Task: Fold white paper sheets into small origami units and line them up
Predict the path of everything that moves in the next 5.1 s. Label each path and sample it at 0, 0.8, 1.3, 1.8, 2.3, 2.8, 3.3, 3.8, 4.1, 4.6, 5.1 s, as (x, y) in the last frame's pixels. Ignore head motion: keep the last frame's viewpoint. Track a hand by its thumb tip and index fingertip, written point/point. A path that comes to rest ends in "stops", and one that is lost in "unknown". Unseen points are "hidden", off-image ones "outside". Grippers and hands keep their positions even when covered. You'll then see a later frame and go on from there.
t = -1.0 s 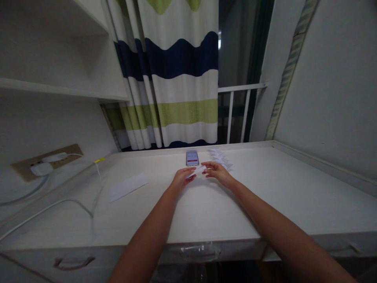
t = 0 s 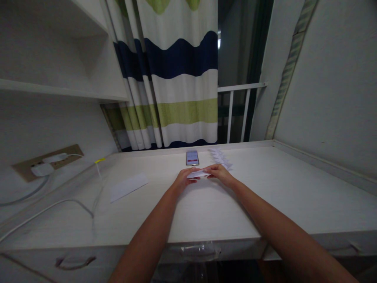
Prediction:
left hand: (196, 168)/(200, 170) (196, 167)/(197, 168) (194, 165)/(196, 168) (199, 169)/(196, 168) (197, 167)/(195, 167) (199, 169)/(195, 163) (200, 171)/(197, 167) (198, 168)/(197, 167) (196, 167)/(196, 167) (192, 165)/(191, 159) (196, 170)/(198, 169)
right hand: (204, 171)/(202, 171) (207, 165)/(208, 167) (206, 166)/(207, 168) (202, 167)/(207, 171) (204, 166)/(211, 168) (200, 171)/(201, 169) (202, 172)/(202, 171) (203, 171)/(203, 168) (204, 170)/(202, 167) (207, 169)/(204, 163) (208, 169)/(207, 168)

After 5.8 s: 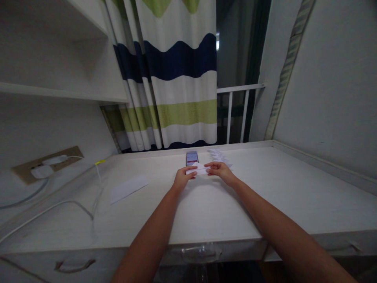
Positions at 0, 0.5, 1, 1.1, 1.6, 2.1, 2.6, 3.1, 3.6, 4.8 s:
folded white paper: (200, 168) (200, 169) (200, 170) (201, 170) (200, 169) (200, 168) (201, 170) (200, 171) (199, 175) (200, 177)
left hand: (198, 173)/(197, 168) (198, 173)/(198, 168) (198, 173)/(197, 168) (198, 172)/(197, 168) (197, 171)/(196, 168) (196, 170)/(196, 168) (196, 169)/(196, 170) (195, 170)/(195, 171) (197, 172)/(196, 173) (199, 173)/(196, 179)

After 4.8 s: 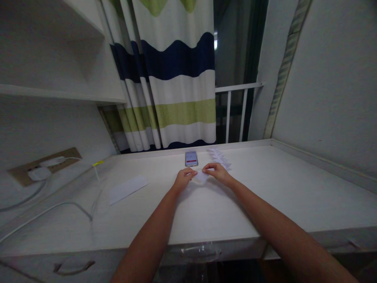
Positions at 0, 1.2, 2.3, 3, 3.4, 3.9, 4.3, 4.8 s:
left hand: (198, 173)/(196, 178) (192, 168)/(193, 172) (200, 172)/(197, 171) (202, 174)/(198, 172) (201, 173)/(196, 172) (203, 177)/(199, 175) (199, 176)/(199, 170) (199, 175)/(201, 170)
right hand: (203, 171)/(203, 172) (208, 165)/(207, 167) (199, 170)/(200, 169) (200, 172)/(198, 169) (202, 169)/(200, 167) (203, 174)/(202, 171) (201, 173)/(202, 173) (205, 172)/(203, 171)

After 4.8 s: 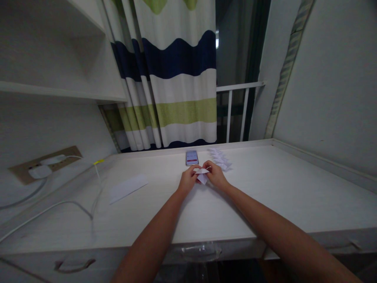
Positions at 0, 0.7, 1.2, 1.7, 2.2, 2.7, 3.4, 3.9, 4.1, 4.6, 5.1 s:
left hand: (200, 174)/(202, 169) (199, 173)/(201, 169) (195, 172)/(199, 167) (202, 175)/(201, 170) (203, 174)/(201, 176) (205, 176)/(203, 180) (198, 168)/(199, 172) (198, 168)/(200, 172) (198, 168)/(200, 171) (201, 171)/(201, 173) (203, 175)/(201, 170)

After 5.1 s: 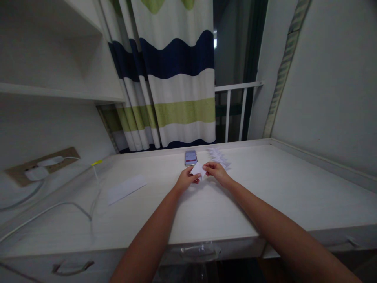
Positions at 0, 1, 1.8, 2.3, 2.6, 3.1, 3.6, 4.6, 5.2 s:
folded white paper: (199, 171) (193, 172) (194, 173) (196, 171) (197, 173) (197, 174) (197, 179) stops
left hand: (202, 174)/(200, 169) (196, 174)/(195, 168) (196, 177)/(196, 172) (194, 176)/(197, 171) (194, 173)/(198, 170) (192, 172)/(195, 167) (198, 171)/(196, 172) (196, 175)/(193, 175) (197, 170)/(198, 173)
right hand: (203, 168)/(203, 169) (199, 175)/(201, 177) (198, 178)/(203, 179) (201, 173)/(199, 176) (203, 166)/(202, 167) (200, 174)/(201, 171) (198, 174)/(199, 173) (198, 176)/(198, 176) (199, 174)/(199, 172)

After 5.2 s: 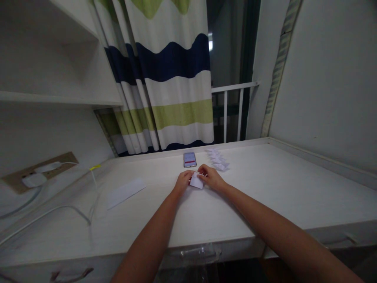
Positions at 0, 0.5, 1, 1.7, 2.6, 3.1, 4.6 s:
folded white paper: (197, 180) (197, 175) (196, 171) (196, 170) (196, 170) (199, 173) (198, 169)
left hand: (196, 172)/(197, 175) (197, 173)/(195, 168) (193, 173)/(192, 166) (193, 172)/(192, 166) (194, 172)/(193, 167) (198, 174)/(196, 171) (195, 174)/(196, 172)
right hand: (198, 176)/(198, 174) (201, 175)/(201, 172) (204, 172)/(204, 169) (204, 171)/(204, 169) (202, 170)/(204, 168) (199, 175)/(199, 172) (203, 172)/(199, 170)

